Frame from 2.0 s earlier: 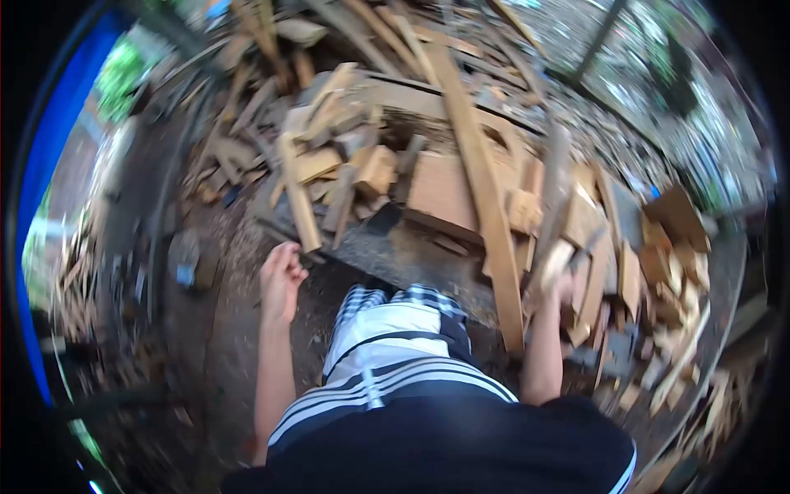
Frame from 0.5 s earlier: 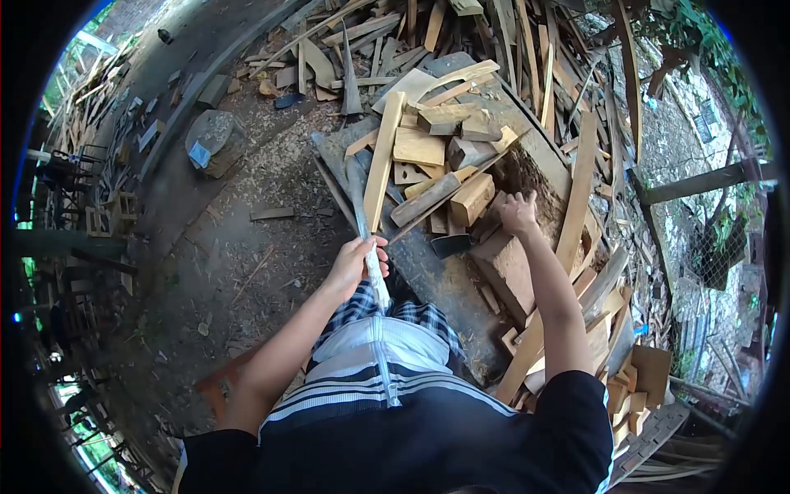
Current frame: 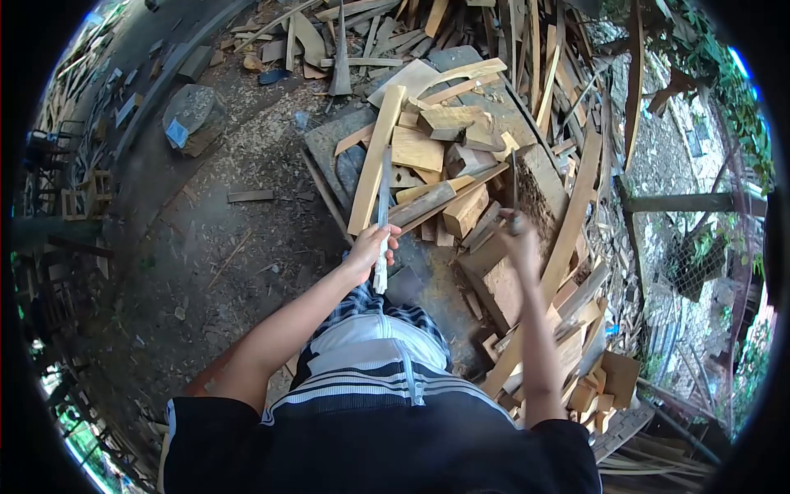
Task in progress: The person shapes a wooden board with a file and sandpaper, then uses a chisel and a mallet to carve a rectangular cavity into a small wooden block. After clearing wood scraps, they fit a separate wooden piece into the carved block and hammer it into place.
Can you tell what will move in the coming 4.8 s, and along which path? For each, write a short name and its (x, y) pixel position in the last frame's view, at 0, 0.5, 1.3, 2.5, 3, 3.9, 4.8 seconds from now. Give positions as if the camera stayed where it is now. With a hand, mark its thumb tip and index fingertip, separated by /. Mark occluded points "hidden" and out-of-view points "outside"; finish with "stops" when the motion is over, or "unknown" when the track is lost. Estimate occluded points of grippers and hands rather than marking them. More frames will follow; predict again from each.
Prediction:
long metal file with white-wrapped handle: (383, 222) (372, 231) (309, 356) (256, 273) (291, 274) (362, 275) (466, 232)
chisel with wooden handle: (515, 200) (467, 208) (386, 274) hidden hidden (441, 291) (479, 298)
wooden block with rectangular cavity: (465, 209) (465, 209) (294, 298) (295, 208) (441, 222) (394, 226) (405, 245)
dark sandpaper sheet: (404, 285) (404, 285) (404, 285) (451, 248) (442, 255) (417, 272) (450, 287)
left hand: (386, 227)/(399, 232) (377, 237)/(388, 244) (276, 318)/(301, 316) (249, 221)/(279, 221) (374, 236)/(399, 218) (405, 244)/(409, 251) (420, 276)/(429, 257)
right hand: (492, 230)/(502, 217) (452, 239)/(469, 233) (400, 299)/(407, 271) (454, 253)/(460, 251) (443, 258)/(426, 247) (439, 278)/(424, 277) (462, 301)/(463, 300)

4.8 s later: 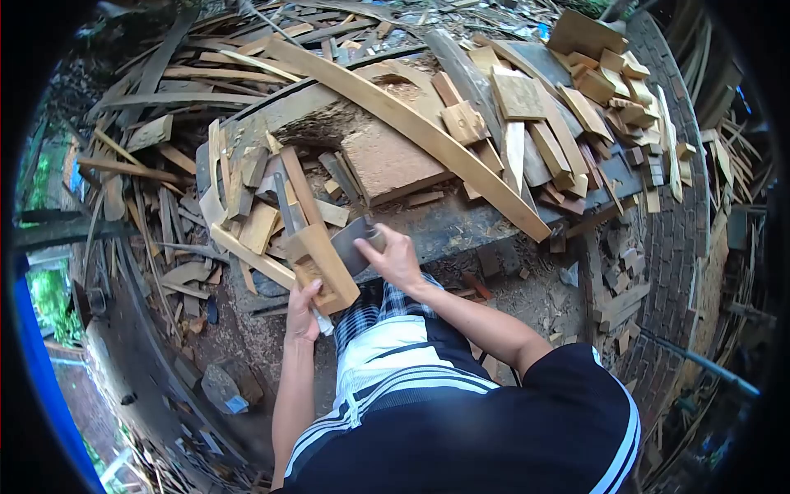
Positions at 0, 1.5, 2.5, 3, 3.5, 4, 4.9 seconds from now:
long metal file with white-wrapped handle: (291, 225) (292, 319) (321, 383) (315, 429) (295, 465) (278, 484) outside
chisel with wooden handle: (368, 219) (481, 106) (268, 212) (233, 402) (258, 461) (261, 475) (191, 468)
wooden block with rectangular cavity: (321, 268) (287, 292) (284, 351) (276, 421) (296, 460) (298, 475) outside
dark sandpaper sheet: (352, 245) (304, 269) (295, 327) hidden hidden hidden (242, 491)
wooden block with round mark: (463, 122) (458, 121) (268, 251) (258, 419) (280, 470) (278, 483) (201, 475)
left hand: (316, 282)/(314, 261) (286, 309)/(288, 293) (281, 358)/(263, 356) (280, 422)/(273, 421) (300, 462)/(294, 457) (294, 477)/(292, 474) outside
right hand: (360, 241)/(368, 235) (466, 134)/(472, 128) (282, 253)/(283, 240) (258, 419)/(255, 409) (277, 468)/(276, 460) (272, 481)/(275, 473) (195, 474)/(201, 471)

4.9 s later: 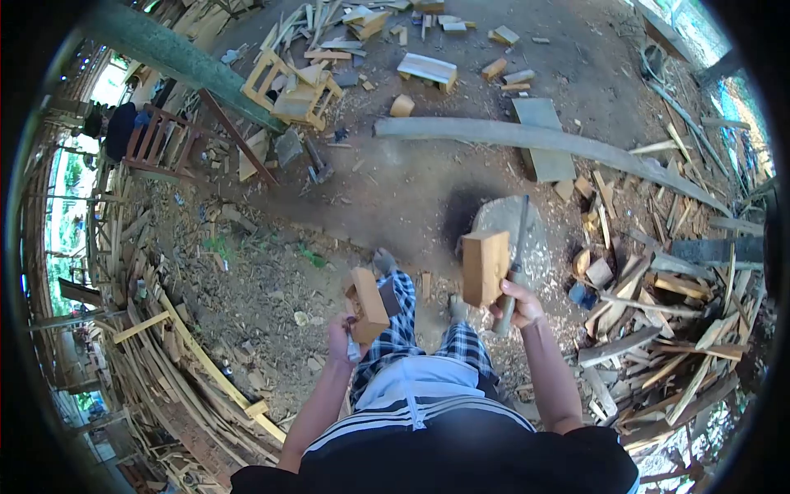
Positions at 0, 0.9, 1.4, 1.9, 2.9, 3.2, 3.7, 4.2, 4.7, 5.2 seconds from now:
long metal file with white-wrapped handle: (353, 347) (243, 99) (249, 70) outside hidden hidden hidden (432, 17) (429, 15) (425, 13)
chisel with wooden handle: (516, 262) (397, 51) outside outside hidden hidden hidden (462, 18) stops
wooden block with rectangular cavity: (365, 305) (267, 92) (278, 68) (337, 8) outside (393, 5) (416, 12) (438, 35) (451, 39) (432, 28)
dark sandpaper sheet: (389, 298) (267, 60) (275, 31) outside hidden hidden hidden hidden hidden hidden
wooden block with round mark: (484, 267) (380, 53) outside outside outside outside outside (449, 19) (455, 22) (455, 22)
left hand: (347, 312)/(362, 301) (244, 82)/(256, 78) (253, 53)/(267, 51) outside outside outside outside/(413, 1) (436, 21)/(430, 24) (441, 26)/(433, 30) (423, 16)/(424, 20)
right hand: (503, 280)/(489, 268) (385, 59)/(388, 63) outside/(375, 2) outside outside outside outside (459, 19)/(464, 22) (462, 16)/(464, 11) (435, 6)/(440, 10)

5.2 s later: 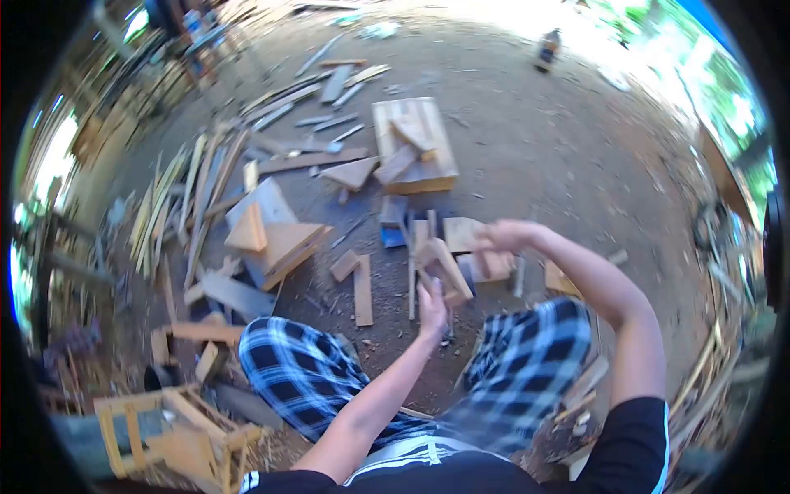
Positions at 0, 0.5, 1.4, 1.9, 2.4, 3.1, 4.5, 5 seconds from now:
long metal file with white-wrapped handle: (438, 270) (436, 292) (472, 166) (525, 156) (509, 265) (521, 259) (514, 258) (510, 251)
wooden block with rectangular cavity: (442, 270) (431, 228) (462, 240) stops
flat light wooden slat: (363, 290) (363, 290) (363, 290) (363, 290) (363, 290) (364, 282) (329, 256) (329, 256)
left hand: (434, 278)/(431, 273) (430, 248)/(425, 240) (465, 195)/(457, 175) (403, 238)/(423, 194) (354, 303)/(345, 302) (374, 304)/(354, 302) (326, 377)/(320, 367) (325, 403)/(329, 374)
right hand: (474, 255)/(478, 252) (444, 263)/(441, 219) (470, 179)/(456, 203) (525, 183)/(521, 193) (512, 272)/(515, 269) (517, 281)/(521, 276) (447, 204)/(453, 198) (511, 285)/(514, 271)

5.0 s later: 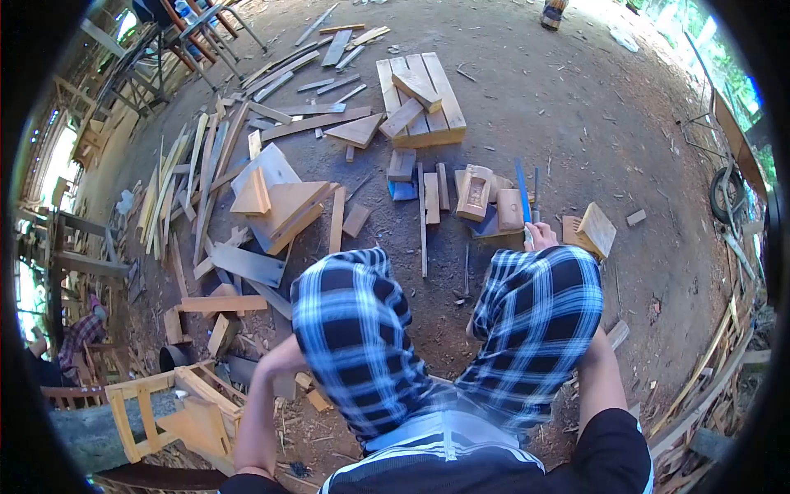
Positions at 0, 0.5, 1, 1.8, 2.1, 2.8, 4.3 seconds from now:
long dark wooden strip: (422, 219) (422, 219) (422, 219) (418, 219) (420, 213) (451, 186) (446, 203)
small grey block: (401, 165) (401, 165) (401, 160) (398, 162) (390, 166) (373, 175) (373, 175)
small blue box: (402, 190) (402, 190) (403, 192) (403, 194) (386, 196) (371, 197) (371, 197)
short flat wooden board: (432, 198) (432, 198) (432, 198) (432, 198) (432, 198) (437, 194) (410, 185)
left hand: (330, 367)/(334, 336) (340, 232)/(352, 215) (414, 185)/(427, 168) (404, 168)/(409, 159) (386, 170)/(392, 158) (441, 219)/(444, 174) (392, 207)/(400, 192)
right hand: (527, 238)/(529, 224) (493, 174)/(485, 167) (429, 212)/(426, 201) (428, 241)/(415, 239) (434, 234)/(420, 227) (449, 208)/(448, 202) (460, 233)/(452, 223)

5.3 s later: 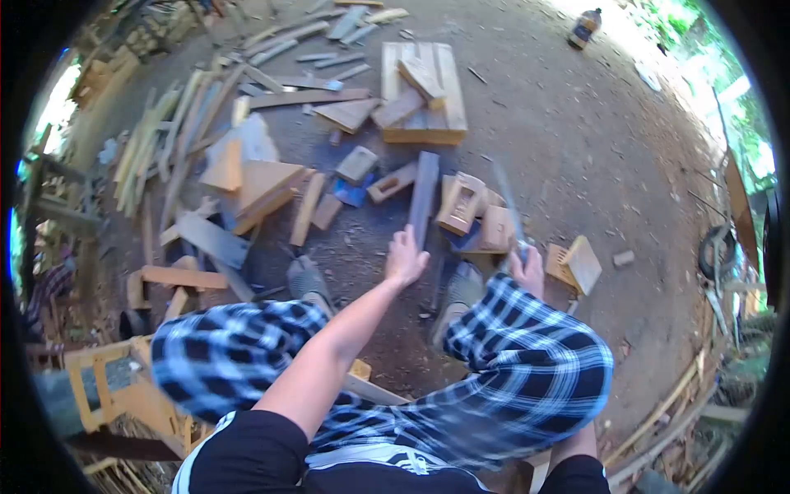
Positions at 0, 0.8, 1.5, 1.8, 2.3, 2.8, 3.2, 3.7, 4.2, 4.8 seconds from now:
long metal file with white-wrapped handle: (512, 216) (491, 203) (541, 237) (516, 237) hidden hidden hidden hidden hidden (519, 259)
long dark wooden strip: (421, 204) (393, 219) (385, 220) (385, 218) stops
left hand: (426, 255)/(407, 225) (405, 228)/(372, 208) (398, 194)/(382, 161) (397, 196)/(380, 162) (365, 209)/(331, 192) (363, 179)/(403, 195) (192, 294)/(175, 267) (242, 354)/(221, 344) (236, 356)/(222, 377) (241, 304)/(222, 286)
right hand: (514, 256)/(522, 249) (494, 260)/(504, 240) (518, 282)/(533, 267) (505, 279)/(520, 263) (482, 233)/(505, 214) (486, 240)/(502, 209) (490, 244)/(500, 202) (496, 246)/(499, 201) (494, 246)/(494, 201) (503, 246)/(490, 204)

